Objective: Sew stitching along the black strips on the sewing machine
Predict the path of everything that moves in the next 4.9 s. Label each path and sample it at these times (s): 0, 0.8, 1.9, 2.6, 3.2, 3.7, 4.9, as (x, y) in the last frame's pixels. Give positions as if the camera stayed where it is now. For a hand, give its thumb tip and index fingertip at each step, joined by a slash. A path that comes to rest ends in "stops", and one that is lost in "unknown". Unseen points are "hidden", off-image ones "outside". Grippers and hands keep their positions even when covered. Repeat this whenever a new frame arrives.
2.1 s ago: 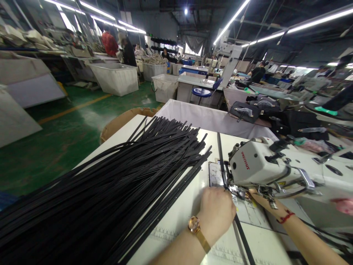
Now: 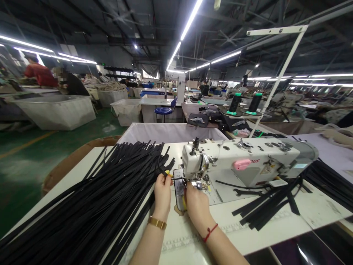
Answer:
small thread snips: (185, 187) (192, 192) outside outside outside outside outside
long black strip: (165, 174) (164, 177) outside outside outside outside outside
left hand: (171, 175)/(171, 175) (171, 176)/(169, 176) outside outside outside outside outside
right hand: (192, 191)/(188, 189) (197, 200)/(194, 198) outside outside outside outside outside

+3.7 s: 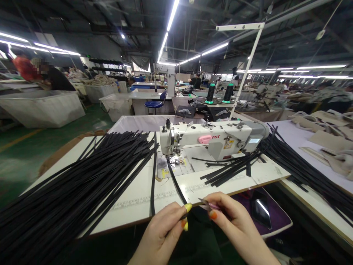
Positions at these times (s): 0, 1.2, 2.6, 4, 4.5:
small thread snips: (207, 205) (190, 207) (195, 203) (192, 206) (197, 203)
long black strip: (153, 199) (155, 198) (161, 192) (158, 196) (159, 196)
left hand: (184, 221)/(195, 212) (189, 209)/(192, 202) (190, 206)/(191, 199) (192, 210)/(192, 203) (192, 212)/(190, 202)
right hand: (209, 210)/(205, 204) (196, 213)/(193, 203) (201, 210)/(197, 203) (197, 214)/(194, 204) (202, 213)/(199, 206)

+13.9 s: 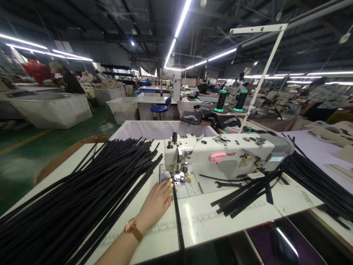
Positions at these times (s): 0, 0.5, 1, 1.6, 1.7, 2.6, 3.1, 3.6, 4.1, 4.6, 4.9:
long black strip: (178, 217) (177, 217) (177, 212) (175, 195) (175, 193) (172, 177) (172, 175) (170, 176) (170, 177) stops
left hand: (171, 196)/(174, 186) (171, 196)/(174, 186) (171, 196)/(174, 186) (172, 196)/(174, 186) (172, 196)/(174, 186) (171, 195)/(174, 185) (171, 195)/(174, 185) (167, 182)/(172, 179) unknown

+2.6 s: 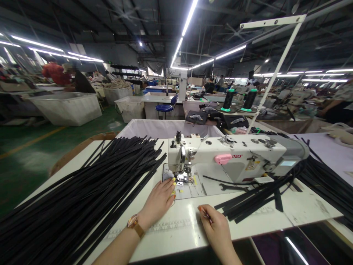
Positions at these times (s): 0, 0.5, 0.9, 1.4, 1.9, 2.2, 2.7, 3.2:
long black strip: (175, 177) (175, 175) (173, 176) (173, 176) (172, 177) (171, 178) (151, 174) (152, 174)
left hand: (174, 195)/(177, 185) (174, 195)/(177, 185) (170, 182)/(175, 178) unknown

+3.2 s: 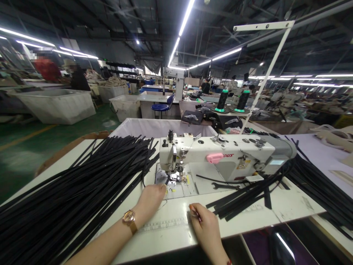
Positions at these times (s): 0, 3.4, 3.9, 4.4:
long black strip: (144, 174) (172, 218) (172, 218) (168, 213)
left hand: (159, 191)/(162, 194) (167, 194)/(170, 184) stops

